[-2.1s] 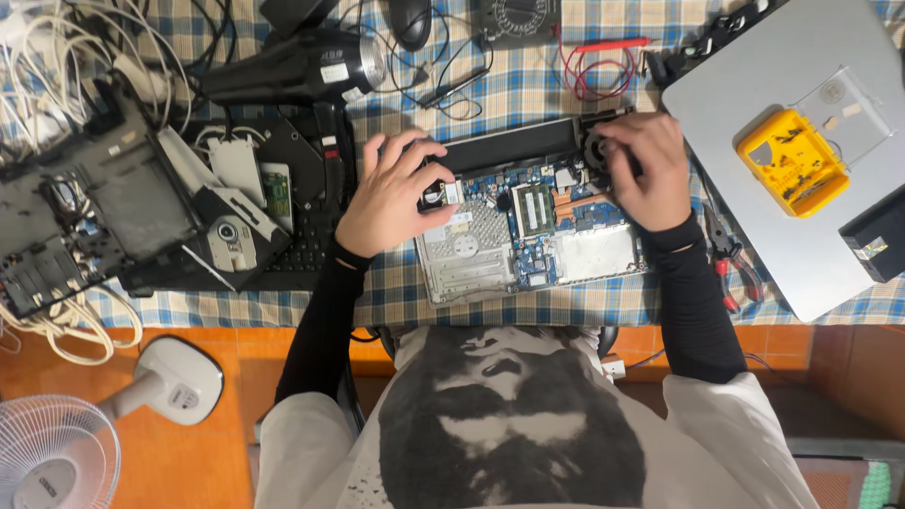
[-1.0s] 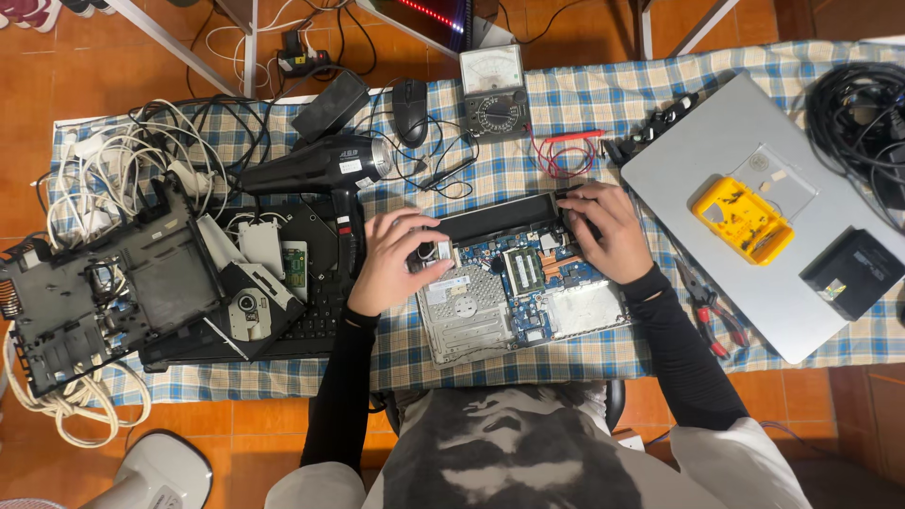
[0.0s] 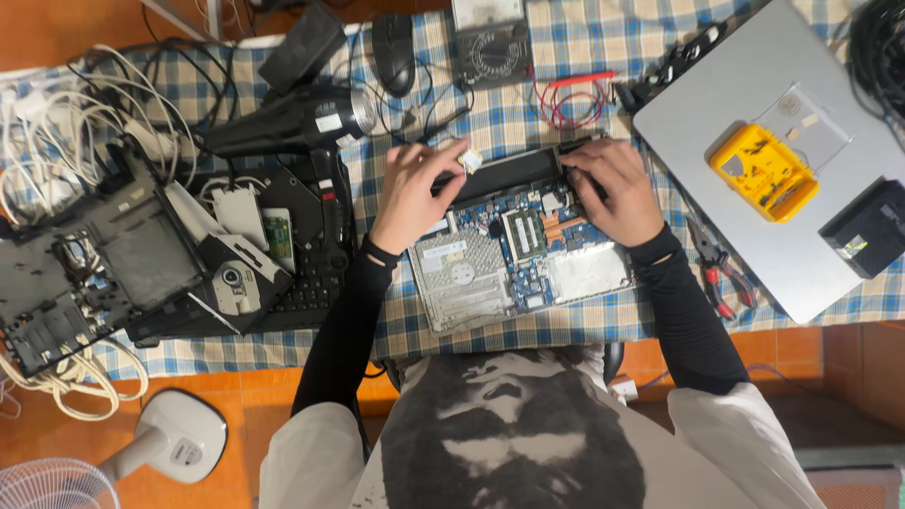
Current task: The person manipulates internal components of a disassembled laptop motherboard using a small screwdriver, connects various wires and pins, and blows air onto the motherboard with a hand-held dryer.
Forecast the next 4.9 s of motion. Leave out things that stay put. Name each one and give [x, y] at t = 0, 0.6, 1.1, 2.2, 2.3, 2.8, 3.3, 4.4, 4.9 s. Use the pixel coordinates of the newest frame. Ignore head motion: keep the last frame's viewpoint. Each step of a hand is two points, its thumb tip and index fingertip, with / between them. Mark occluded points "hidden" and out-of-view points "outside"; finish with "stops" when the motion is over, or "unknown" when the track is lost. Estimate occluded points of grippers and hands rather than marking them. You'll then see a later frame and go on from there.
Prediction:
small wireless card with wires: [470, 160] [462, 183] stops
left hand: [462, 175]/[463, 135] [414, 208]/[410, 179] [438, 265]/[417, 243] [442, 206]/[438, 183] [440, 196]/[439, 180] [457, 181]/[447, 171] [456, 193]/[450, 182] [454, 193]/[452, 181] [457, 218]/[454, 189]
right hand: [580, 176]/[568, 160] [585, 180]/[574, 162] [581, 189]/[564, 174] [628, 238]/[626, 223] [631, 236]/[630, 222] [631, 250]/[628, 237] [630, 253]/[628, 241] [633, 253]/[630, 238] [592, 142]/[578, 127]

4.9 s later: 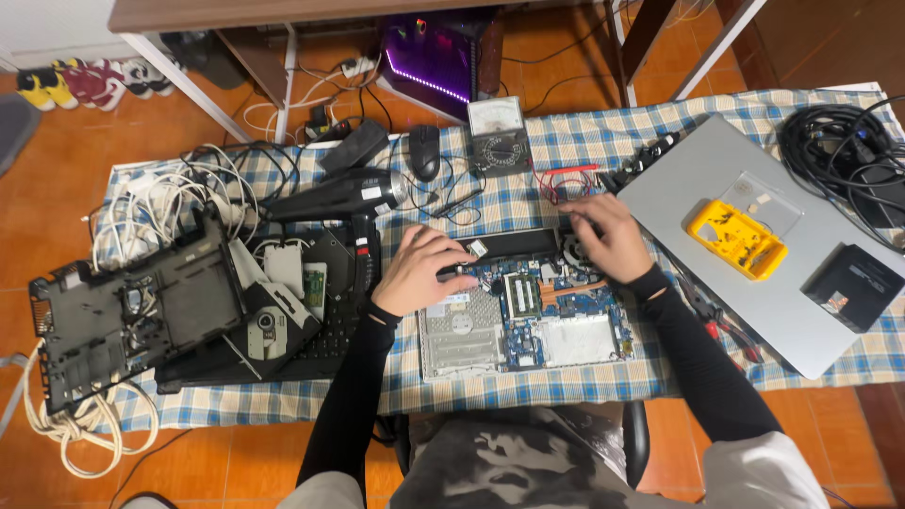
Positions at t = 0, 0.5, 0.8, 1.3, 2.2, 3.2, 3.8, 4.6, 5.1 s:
open laptop chassis with motherboard: [520, 303] [516, 301] [516, 300] [518, 296] [509, 285] [517, 300] stops
yellow and red screwdriver: [667, 307] [667, 307] [667, 307] [667, 307] [667, 307] [667, 307] [674, 289] [797, 269] [465, 215]
left hand: [472, 284]/[469, 262] [478, 290]/[466, 244] [450, 314]/[429, 281] [456, 326]/[425, 292] [442, 342]/[415, 307] [443, 295]/[420, 247] [435, 292]/[434, 232] [423, 245]/[425, 244] [436, 268]/[418, 262]
right hand: [577, 221]/[565, 210] [566, 233]/[556, 220] [563, 237]/[551, 223] [565, 232]/[554, 222] [601, 292]/[597, 272] [657, 300]/[655, 283] [687, 307]/[706, 297] [839, 278]/[813, 267] [487, 203]/[490, 194]

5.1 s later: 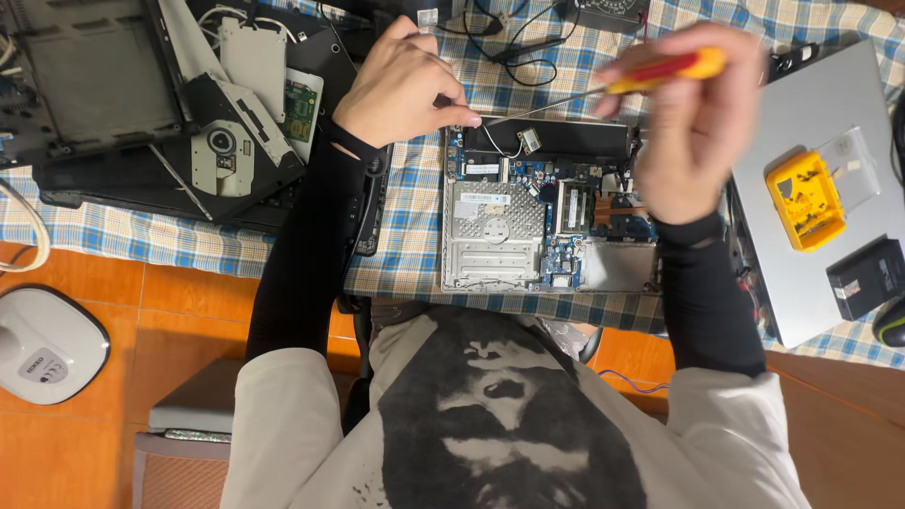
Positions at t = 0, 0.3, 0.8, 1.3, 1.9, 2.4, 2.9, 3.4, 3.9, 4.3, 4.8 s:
yellow and red screwdriver: [622, 86] [540, 75] [526, 81] [522, 86] [523, 85] [529, 80] [523, 86] [525, 86] [522, 89] [516, 88] [508, 88]
left hand: [476, 129]/[450, 109] [475, 130]/[444, 110] [478, 133]/[449, 108] [477, 130]/[450, 109] [476, 130]/[450, 110] [478, 126]/[449, 107] [476, 134]/[450, 109] [479, 127]/[452, 106] [478, 131]/[451, 109] [474, 120]/[458, 110] [459, 137]/[467, 117]
right hand: [673, 79]/[672, 59] [556, 67]/[554, 50] [539, 74]/[533, 49] [534, 78]/[526, 53] [530, 85]/[523, 58] [534, 88]/[522, 58] [537, 81]/[525, 55] [539, 83]/[532, 54] [536, 81]/[528, 48] [499, 99]/[504, 71] [496, 106]/[499, 78]

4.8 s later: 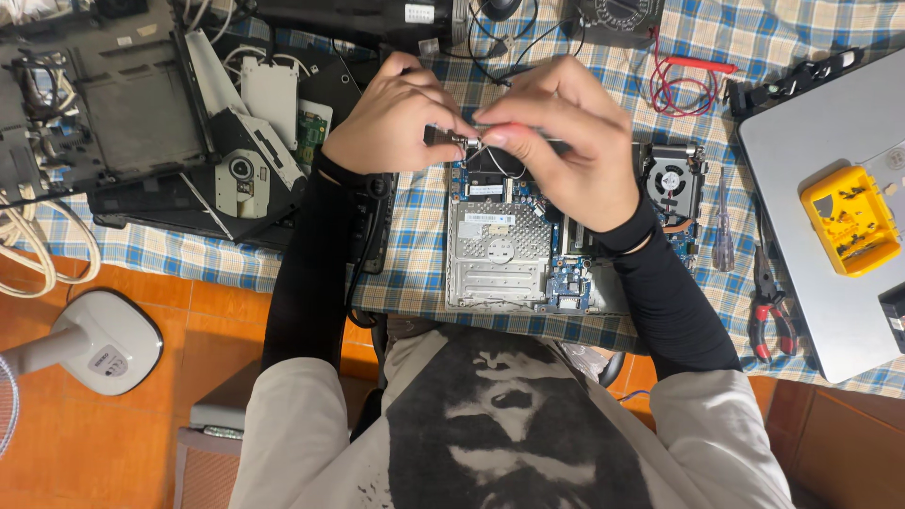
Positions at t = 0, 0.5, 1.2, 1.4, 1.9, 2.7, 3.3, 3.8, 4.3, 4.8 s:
yellow and red screwdriver: [492, 129] [479, 132] [486, 136] [484, 137] [480, 139] [474, 120] [493, 115] [485, 123] [482, 133] [458, 132]
left hand: [459, 160]/[468, 141] [466, 157]/[463, 131] [453, 171]/[452, 143] [457, 164]/[446, 143] [456, 164]/[459, 143] [455, 149]/[457, 126] [455, 150]/[458, 126] [448, 140]/[458, 126] [438, 145]/[446, 130] [440, 144]/[436, 133]
right hand: [483, 142]/[485, 117] [463, 143]/[459, 116] [479, 153]/[469, 126] [470, 138]/[459, 119] [464, 156]/[468, 130] [486, 109]/[489, 96] [497, 110]/[517, 90] [509, 101]/[511, 88] [474, 153]/[475, 109] [472, 124]/[438, 111]

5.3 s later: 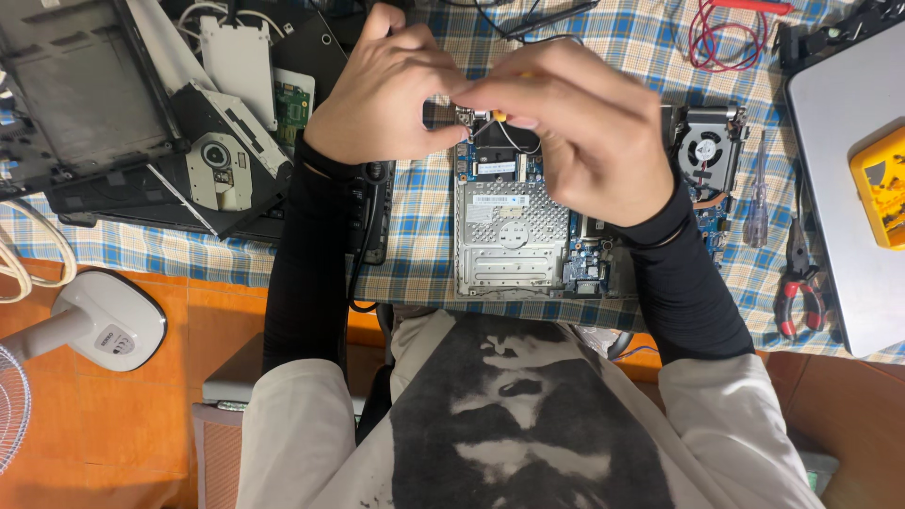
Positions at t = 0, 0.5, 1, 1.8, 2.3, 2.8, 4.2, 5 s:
yellow and red screwdriver: [499, 116] [515, 102] [511, 123] [517, 137] [521, 142] hidden hidden hidden
right hand: [512, 98]/[475, 88] [511, 102]/[492, 80] [495, 154]/[474, 112] [505, 156]/[483, 105] [505, 170]/[490, 114] [507, 155]/[486, 108] [512, 148]/[488, 104] [503, 167]/[485, 124]

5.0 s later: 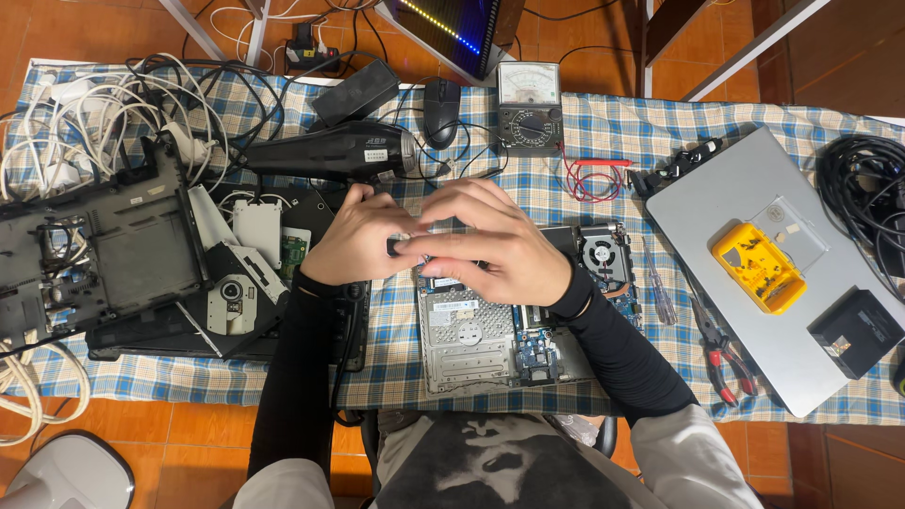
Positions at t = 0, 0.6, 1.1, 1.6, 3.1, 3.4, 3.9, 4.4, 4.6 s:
yellow and red screwdriver: hidden hidden hidden [427, 252] [429, 253] [437, 263] [442, 263] [441, 266] hidden
right hand: [428, 271]/[410, 245] [429, 265]/[408, 241] [431, 259]/[409, 234] [425, 269]/[408, 237] [429, 267]/[407, 239] [430, 289]/[411, 252] [438, 284]/[417, 251] [439, 288]/[411, 256] [442, 274]/[416, 250]

